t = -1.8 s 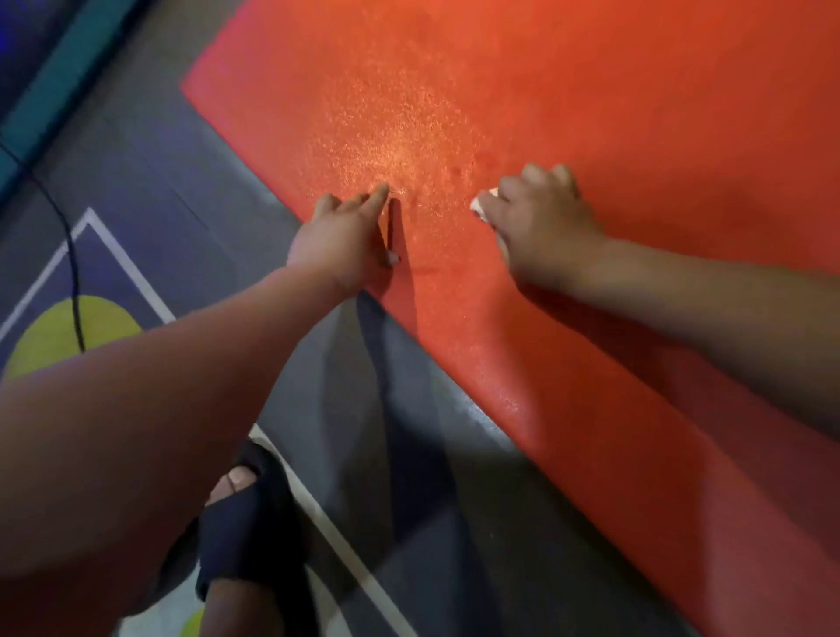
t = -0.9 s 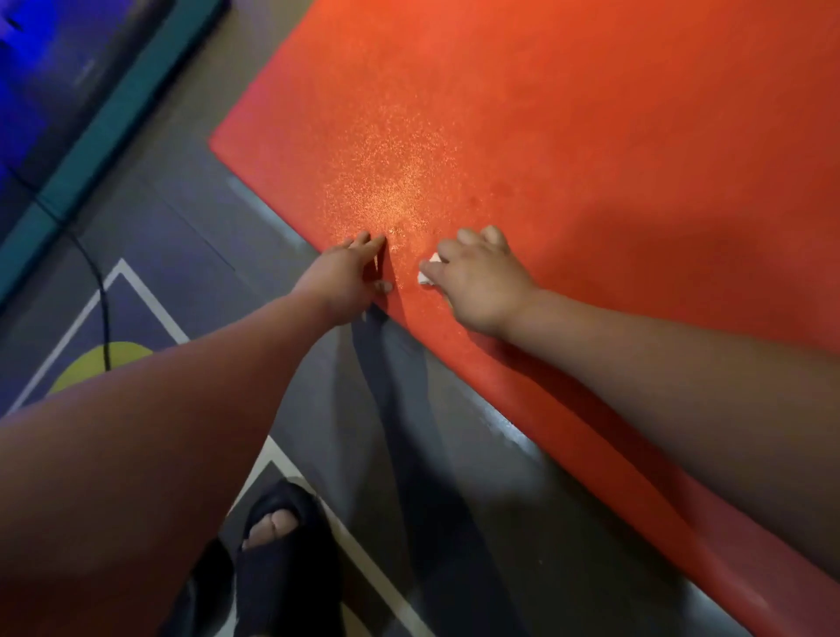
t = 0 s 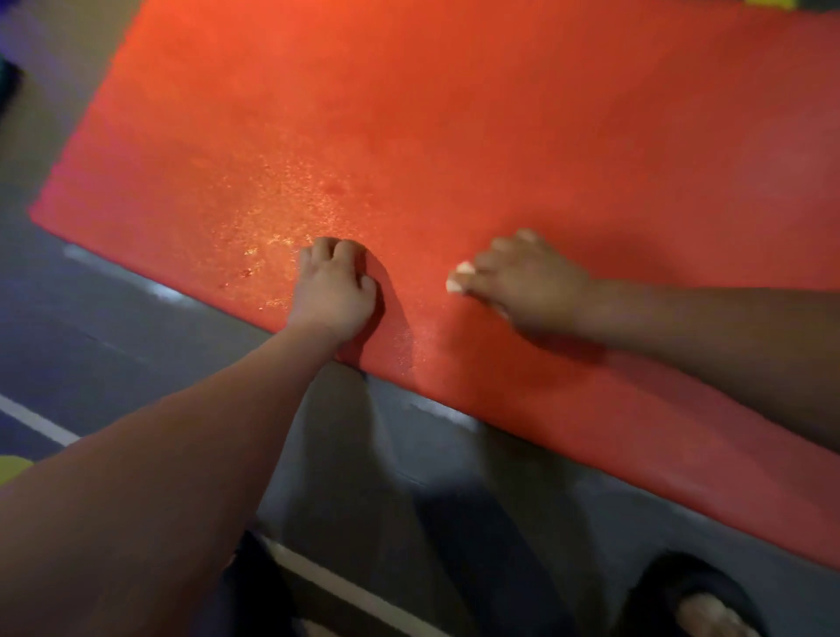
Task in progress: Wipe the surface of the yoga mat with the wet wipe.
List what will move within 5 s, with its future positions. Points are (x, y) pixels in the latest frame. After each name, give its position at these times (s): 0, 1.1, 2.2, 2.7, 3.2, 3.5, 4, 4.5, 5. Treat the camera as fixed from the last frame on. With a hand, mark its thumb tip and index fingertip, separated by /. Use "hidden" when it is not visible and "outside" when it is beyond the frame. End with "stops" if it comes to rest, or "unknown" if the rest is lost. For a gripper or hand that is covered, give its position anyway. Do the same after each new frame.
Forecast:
white wet wipe: (461, 277) (481, 222) (552, 295) (503, 213) (469, 195) (447, 170) (434, 158) (428, 120) (403, 128)
left hand: (359, 280)/(354, 262) (369, 275)/(360, 262) (437, 290)/(433, 269) (500, 200)/(491, 225) (419, 180)/(423, 177) (397, 153)/(400, 152) (348, 159)/(339, 157) (358, 176)/(338, 164) (356, 177)/(338, 167)
right hand: (484, 289)/(461, 282) (503, 237)/(475, 212) (574, 338)/(534, 288) (514, 229)/(513, 206) (527, 178)/(522, 164) (505, 130)/(505, 121) (406, 215)/(407, 171) (400, 165)/(408, 121) (390, 168)/(401, 120)

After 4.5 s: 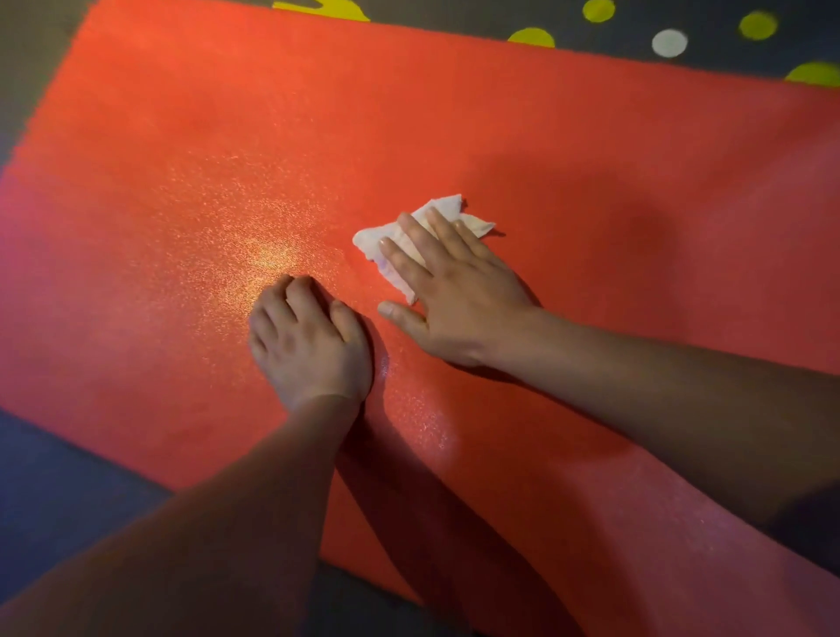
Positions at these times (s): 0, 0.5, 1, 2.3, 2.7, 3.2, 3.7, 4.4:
white wet wipe: (417, 242) (386, 254) (351, 283) (447, 250) (471, 257) (481, 255) (486, 267) (494, 258)
left hand: (331, 308)/(305, 290) (329, 308)/(306, 293) (329, 312)/(307, 293) (330, 316)/(304, 306) (385, 255)/(368, 244) (392, 260)/(371, 245) stops
right hand: (384, 304)/(391, 239) (372, 312)/(383, 237) (360, 321)/(334, 269) (454, 314)/(457, 251) (453, 332)/(473, 288) (471, 338)/(473, 269) (502, 297)/(508, 289) (495, 305)/(475, 261)

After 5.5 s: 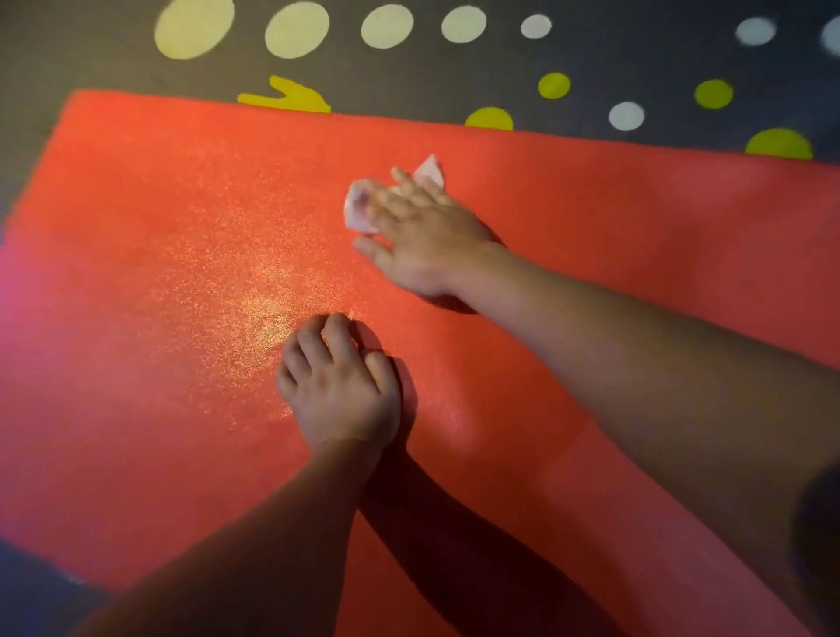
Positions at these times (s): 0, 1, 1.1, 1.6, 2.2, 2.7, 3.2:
white wet wipe: (387, 200) (430, 163) (530, 127) (509, 204) (305, 479) (291, 539) (358, 487)
left hand: (366, 358)/(340, 329) (364, 356)/(339, 328) (366, 357)/(340, 329) (365, 351)/(342, 331) (230, 560)/(242, 456) (224, 550)/(232, 456) (244, 550)/(245, 529)
right hand: (360, 242)/(368, 197) (398, 202)/(421, 149) (482, 163)/(526, 118) (474, 250)/(497, 194) (318, 541)/(305, 456) (316, 607)/(295, 524) (342, 533)/(372, 474)

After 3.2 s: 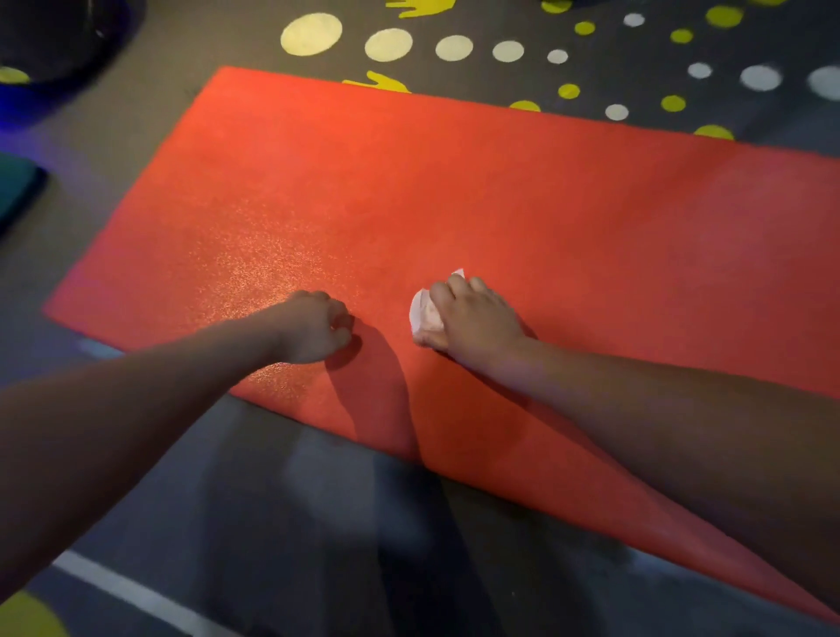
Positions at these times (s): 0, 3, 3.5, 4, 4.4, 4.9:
white wet wipe: (432, 307) hidden (430, 158) (388, 181) (448, 155) (439, 218)

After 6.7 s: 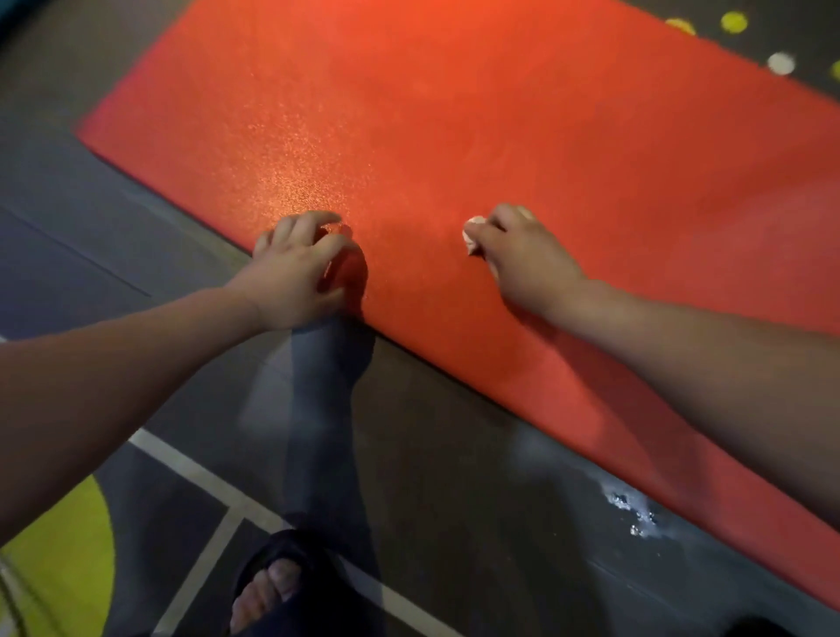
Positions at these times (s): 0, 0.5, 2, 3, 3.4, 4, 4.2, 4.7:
white wet wipe: (474, 234) (432, 201) (347, 211) (256, 205) (220, 213) (261, 240) (328, 292) (388, 242)
left hand: (343, 295)/(351, 248) (321, 258)/(330, 232) (255, 265)/(253, 227) (213, 266)/(212, 225) (187, 258)/(179, 214) (202, 258)/(205, 216) (249, 246)/(260, 208) (315, 246)/(322, 203)
right hand: (489, 249)/(475, 239) (442, 209)/(433, 210) (356, 213)/(352, 218) (269, 202)/(264, 208) (228, 209)/(230, 218) (277, 240)/(272, 246) (342, 301)/(339, 303) (403, 255)/(394, 256)

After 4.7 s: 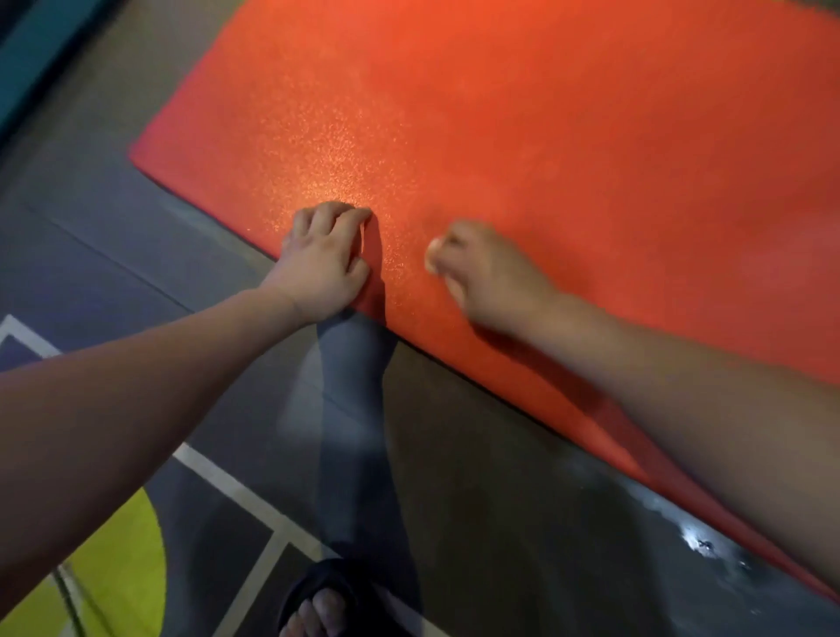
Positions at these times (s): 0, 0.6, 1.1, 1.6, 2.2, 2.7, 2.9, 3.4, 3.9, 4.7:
white wet wipe: (434, 255) (501, 217) (519, 194) (474, 201) (500, 127) (515, 81) (486, 113) (461, 131) (473, 202) (496, 196)
left hand: (357, 261)/(364, 214) (436, 238)/(394, 221) (446, 247)/(397, 207) (430, 250)/(398, 199) (429, 250)/(401, 201) (432, 249)/(401, 197) (433, 248)/(402, 196) (429, 250)/(394, 199) (404, 275)/(391, 208) (398, 199)/(397, 197)
right hand: (450, 269)/(440, 270) (517, 234)/(500, 231) (535, 209)/(517, 210) (488, 214)/(475, 219) (512, 135)/(503, 143) (525, 86)/(514, 92) (503, 131)/(487, 134) (479, 150)/(465, 156) (479, 188)/(476, 191) (494, 199)/(493, 190)

